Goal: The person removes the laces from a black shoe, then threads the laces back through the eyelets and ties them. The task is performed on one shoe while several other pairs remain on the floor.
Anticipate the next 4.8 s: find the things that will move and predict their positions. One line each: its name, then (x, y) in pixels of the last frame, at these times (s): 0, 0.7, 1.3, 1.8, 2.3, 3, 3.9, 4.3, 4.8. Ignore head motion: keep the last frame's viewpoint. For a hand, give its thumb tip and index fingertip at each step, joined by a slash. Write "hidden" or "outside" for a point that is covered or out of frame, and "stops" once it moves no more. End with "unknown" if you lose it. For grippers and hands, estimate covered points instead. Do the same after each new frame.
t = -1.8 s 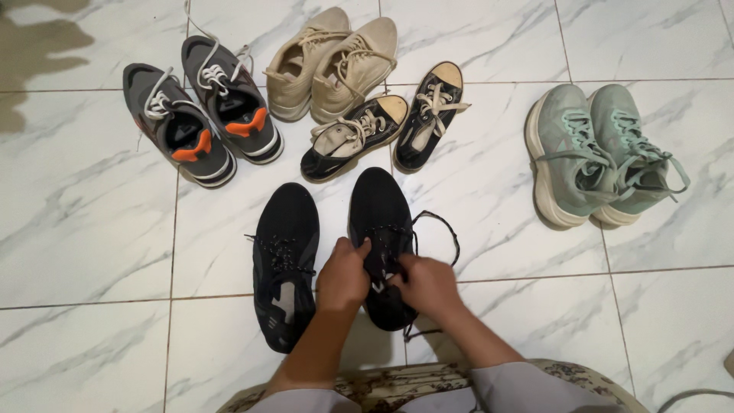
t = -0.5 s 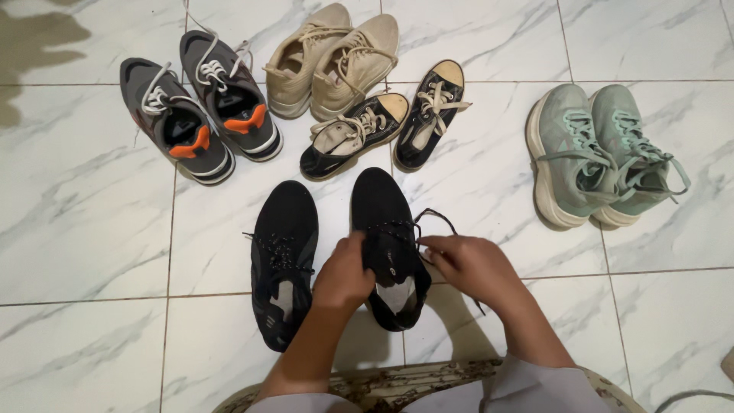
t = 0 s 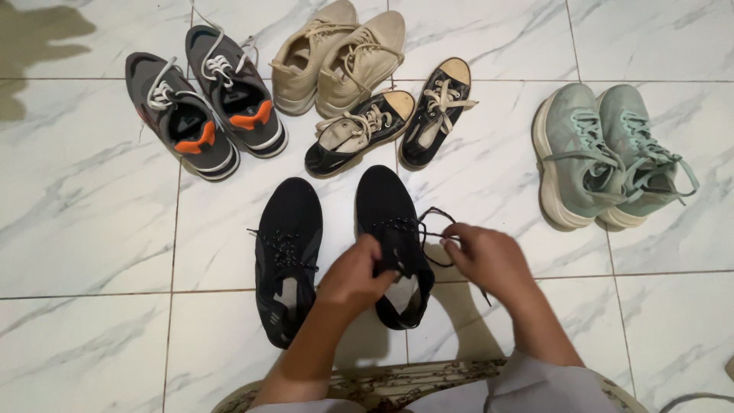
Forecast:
black speckled shoelace: (430, 232) (455, 212) (457, 214) (443, 211) (430, 212) (424, 220) stops
left hand: (392, 278)/(375, 258) (384, 273)/(388, 260) (427, 296)/(402, 305) (410, 250)/(413, 260) (387, 241)/(402, 259) (396, 254)/(392, 245) (404, 257)/(403, 247) (408, 259)/(403, 253) (390, 241)/(395, 246)
right hand: (447, 246)/(446, 240) (612, 218)/(584, 204) (670, 215)/(654, 221) (493, 198)/(499, 190) (432, 224)/(435, 211) (412, 234)/(412, 227) (417, 234)/(419, 231) (417, 241)/(416, 236) (412, 242)/(411, 242)

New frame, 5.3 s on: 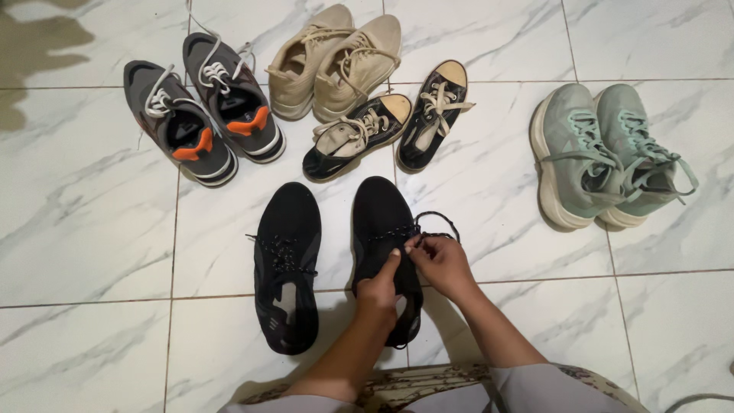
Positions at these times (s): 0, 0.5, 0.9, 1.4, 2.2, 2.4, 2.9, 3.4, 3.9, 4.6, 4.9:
black sneaker: (385, 259) (387, 259) (390, 260) (379, 258) (387, 248) (381, 244) (389, 246) (390, 259) (393, 239) (393, 236) (384, 234)
black speckled shoelace: (422, 232) (424, 232) (424, 227) (418, 226) (401, 237) (386, 255) (382, 280) (390, 309) (438, 253) (443, 225) (440, 233)
left hand: (397, 253)/(398, 260) (400, 254)/(401, 258) (404, 256)/(402, 264) (402, 256)/(402, 259) (405, 251)/(413, 250) (404, 253)/(400, 243) (413, 250)/(406, 248) (411, 257)/(407, 251) (421, 260)/(413, 273) (418, 256)/(398, 286) (407, 249)/(390, 277)
right hand: (411, 251)/(408, 253) (412, 250)/(410, 248) (412, 248)/(414, 238) (413, 247)/(408, 243) (375, 258)/(368, 245) (342, 299)/(330, 281) outside outside (472, 246)/(451, 260) (659, 200)/(637, 204) unknown

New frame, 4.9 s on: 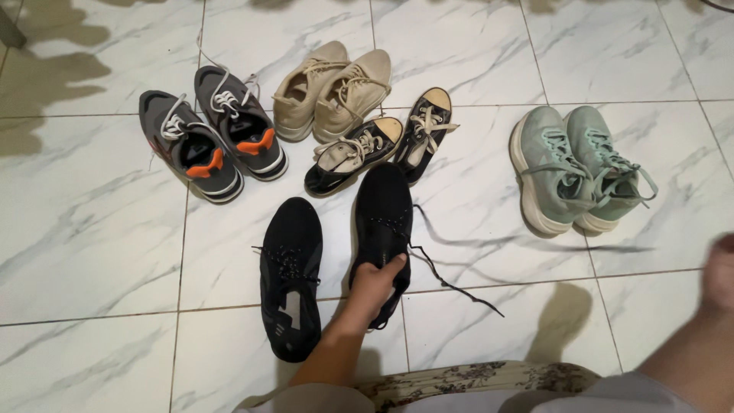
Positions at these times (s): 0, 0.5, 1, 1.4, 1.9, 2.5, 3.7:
black sneaker: (381, 243) (389, 243) (394, 238) (387, 243) (380, 256) (409, 253) (417, 265)
black speckled shoelace: (432, 240) (429, 253) (439, 220) (441, 219) (438, 225) (448, 239) (432, 253)
left hand: (403, 256)/(389, 283) (414, 263)/(400, 296) (412, 261)/(409, 267) (381, 245)/(394, 247) (377, 246)/(385, 249) (416, 261)/(420, 291) (434, 273)/(421, 307)

